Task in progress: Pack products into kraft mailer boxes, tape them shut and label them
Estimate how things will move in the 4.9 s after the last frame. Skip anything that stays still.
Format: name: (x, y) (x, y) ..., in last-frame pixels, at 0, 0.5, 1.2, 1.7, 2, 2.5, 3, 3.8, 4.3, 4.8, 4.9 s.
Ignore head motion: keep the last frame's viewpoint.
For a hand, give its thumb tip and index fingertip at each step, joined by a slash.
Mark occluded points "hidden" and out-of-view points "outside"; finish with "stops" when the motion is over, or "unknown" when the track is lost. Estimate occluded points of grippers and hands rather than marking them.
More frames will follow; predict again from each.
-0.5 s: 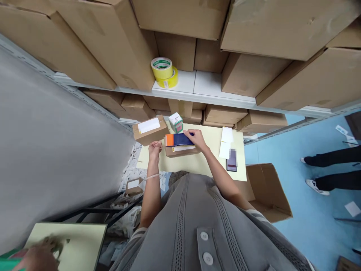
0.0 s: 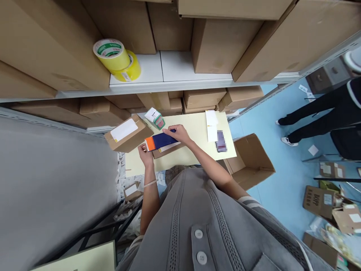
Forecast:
blue and orange tape dispenser: (162, 139) (162, 138) (196, 132) (220, 132) (217, 130) (216, 129) (217, 128) (217, 129) (221, 130) (221, 130) (218, 130)
kraft mailer box: (168, 149) (172, 146) (186, 139) (186, 134) (186, 132) stops
left hand: (150, 147)/(146, 145) (156, 139)/(153, 132) (172, 131)/(173, 125) (171, 130)/(171, 125) (171, 130)/(171, 125) (197, 134)/(191, 124) (191, 131)/(186, 123) (192, 133)/(187, 123) (198, 134)/(198, 123) stops

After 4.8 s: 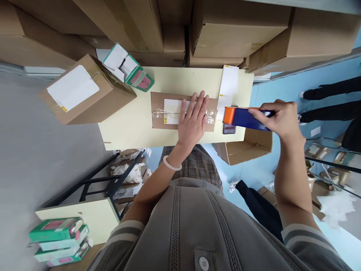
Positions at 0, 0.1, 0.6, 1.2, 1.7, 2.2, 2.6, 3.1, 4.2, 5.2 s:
blue and orange tape dispenser: (248, 118) (242, 117) (235, 114) (234, 113) (231, 112) (227, 108) (226, 107) hidden (236, 110) hidden
kraft mailer box: (184, 112) (184, 112) (183, 112) (183, 111) (180, 109) (178, 107) (179, 105) (178, 104) hidden (175, 110)
left hand: (205, 117)/(211, 96) (206, 116)/(211, 96) (207, 116)/(211, 95) (212, 130)/(224, 114) (210, 128)/(219, 114) (211, 126)/(218, 109) (208, 126)/(216, 102) (210, 124)/(214, 99) unknown
right hand: (251, 111)/(260, 118) (243, 111)/(251, 118) (234, 103)/(240, 115) (231, 102)/(239, 110) (229, 101)/(236, 108) (227, 96)/(232, 99) (226, 95)/(231, 99) unknown

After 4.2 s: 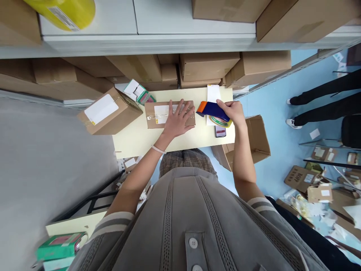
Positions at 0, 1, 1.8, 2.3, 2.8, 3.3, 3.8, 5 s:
blue and orange tape dispenser: (214, 112) (137, 5) outside stops
kraft mailer box: hidden (170, 116) (170, 117) (170, 115) (173, 118) (179, 117) (181, 112) (179, 122)
right hand: (217, 101)/(227, 112) (134, 17)/(144, 13) (192, 109)/(195, 105) (190, 114)/(190, 118) (189, 112)/(194, 113) (203, 109)/(202, 116) (208, 119)/(210, 115) (201, 121)/(196, 119)

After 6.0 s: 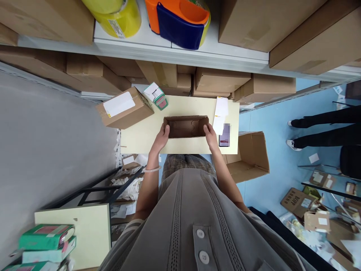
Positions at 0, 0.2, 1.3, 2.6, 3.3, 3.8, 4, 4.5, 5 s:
kraft mailer box: (186, 126) (186, 127) (187, 128) (184, 130) (184, 129) (185, 131) (185, 131) (185, 130) (185, 134)
left hand: (168, 125)/(167, 122) (168, 126)/(166, 122) (178, 132)/(173, 117) (183, 140)/(171, 121) (184, 132)/(176, 116) (183, 133)/(177, 122) (183, 136)/(180, 125) (183, 145)/(187, 143) (189, 151)/(187, 137)
right hand: (205, 125)/(205, 121) (206, 126)/(206, 122) (197, 131)/(199, 119) (188, 139)/(199, 116) (185, 140)/(188, 117) (188, 132)/(188, 119) stops

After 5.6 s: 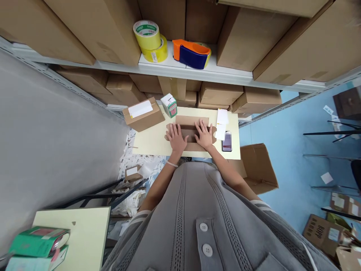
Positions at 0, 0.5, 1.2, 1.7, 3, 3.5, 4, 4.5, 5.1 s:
kraft mailer box: (191, 133) (191, 134) (181, 143) (147, 163) outside outside outside outside outside
left hand: (187, 136)/(179, 125) (176, 135)/(173, 125) (162, 150)/(151, 139) (130, 181)/(108, 176) outside outside unknown
right hand: (196, 136)/(195, 123) (203, 133)/(203, 120) (197, 138)/(201, 133) (162, 140)/(171, 141) outside outside outside outside outside

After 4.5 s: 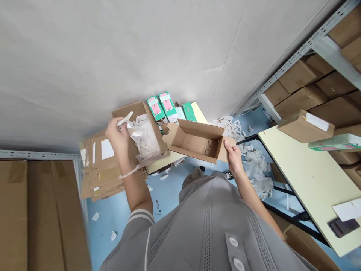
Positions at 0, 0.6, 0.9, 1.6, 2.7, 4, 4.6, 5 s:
kraft mailer box: (196, 141) (218, 139) (260, 142) (344, 167) (342, 170) (339, 172) (354, 186) (356, 187)
handful of white paper strips: (125, 120) (228, 139) (276, 163) stops
left hand: (125, 125)/(127, 120) (225, 141)/(230, 127) (255, 138)/(258, 119) (320, 141)/(322, 131) (320, 158)/(323, 151) (332, 173)/(336, 156) (345, 185)/(358, 171) (344, 186)/(358, 171)
right hand: (225, 141)/(224, 149) (249, 146)/(242, 153) unknown

